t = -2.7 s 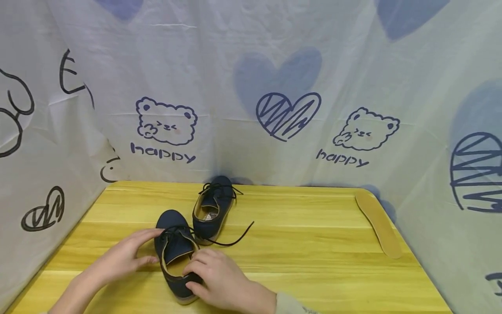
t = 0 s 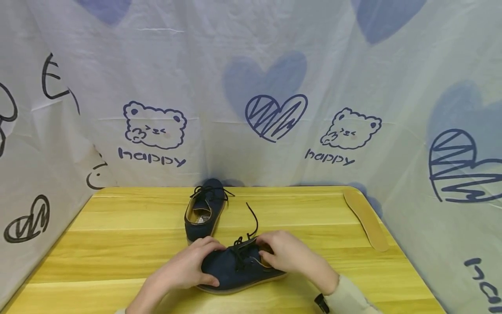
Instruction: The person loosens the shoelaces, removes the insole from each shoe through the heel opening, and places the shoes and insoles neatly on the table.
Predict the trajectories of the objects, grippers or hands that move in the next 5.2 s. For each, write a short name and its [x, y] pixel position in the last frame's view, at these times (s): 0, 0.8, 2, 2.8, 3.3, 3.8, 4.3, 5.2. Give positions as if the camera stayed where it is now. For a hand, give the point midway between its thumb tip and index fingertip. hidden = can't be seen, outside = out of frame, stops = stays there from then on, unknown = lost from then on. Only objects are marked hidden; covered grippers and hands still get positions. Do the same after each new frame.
right hand: [256, 244] [259, 250] [262, 254] [258, 249] [255, 243] [257, 241] [268, 238] [269, 248]

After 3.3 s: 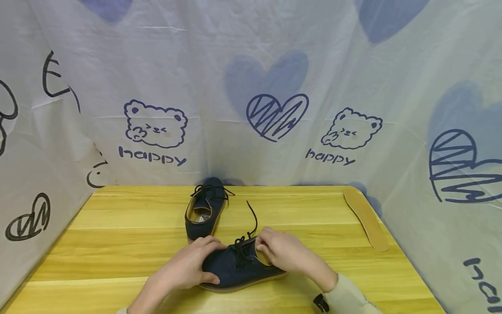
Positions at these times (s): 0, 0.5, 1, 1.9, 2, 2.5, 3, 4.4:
right hand: [256, 243] [258, 241] [269, 238] [270, 248] [269, 252] [272, 259] [273, 257] [287, 250]

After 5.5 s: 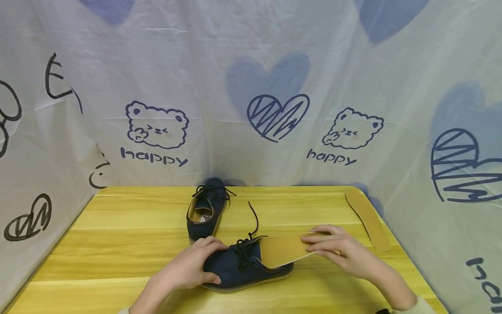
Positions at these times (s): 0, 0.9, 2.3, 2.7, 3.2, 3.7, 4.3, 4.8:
tan insole: [285, 250] [302, 251] [332, 199] [335, 205] [338, 210] [342, 215] stops
right hand: [305, 246] [323, 251] [340, 212] [340, 211] [338, 219] [334, 224] [323, 209] [282, 230]

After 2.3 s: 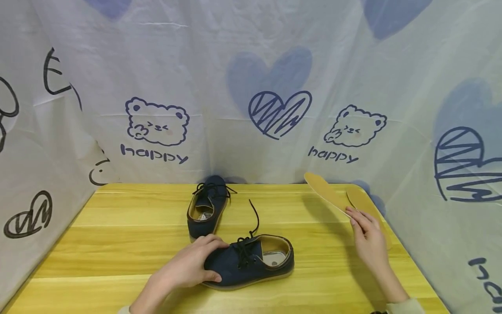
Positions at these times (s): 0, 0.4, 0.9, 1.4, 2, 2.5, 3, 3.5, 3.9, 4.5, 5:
navy lace-up shoe: [244, 264] [244, 264] [244, 264] [244, 264] [243, 264] [243, 264] [244, 264] [231, 271] [208, 274] [180, 270] [164, 247]
tan insole: [333, 197] [336, 203] [339, 208] [344, 214] stops
right hand: [342, 211] [341, 209] [339, 217] [335, 222] [324, 207] [283, 228] [275, 244] [259, 257] [234, 263] [201, 264] [180, 247]

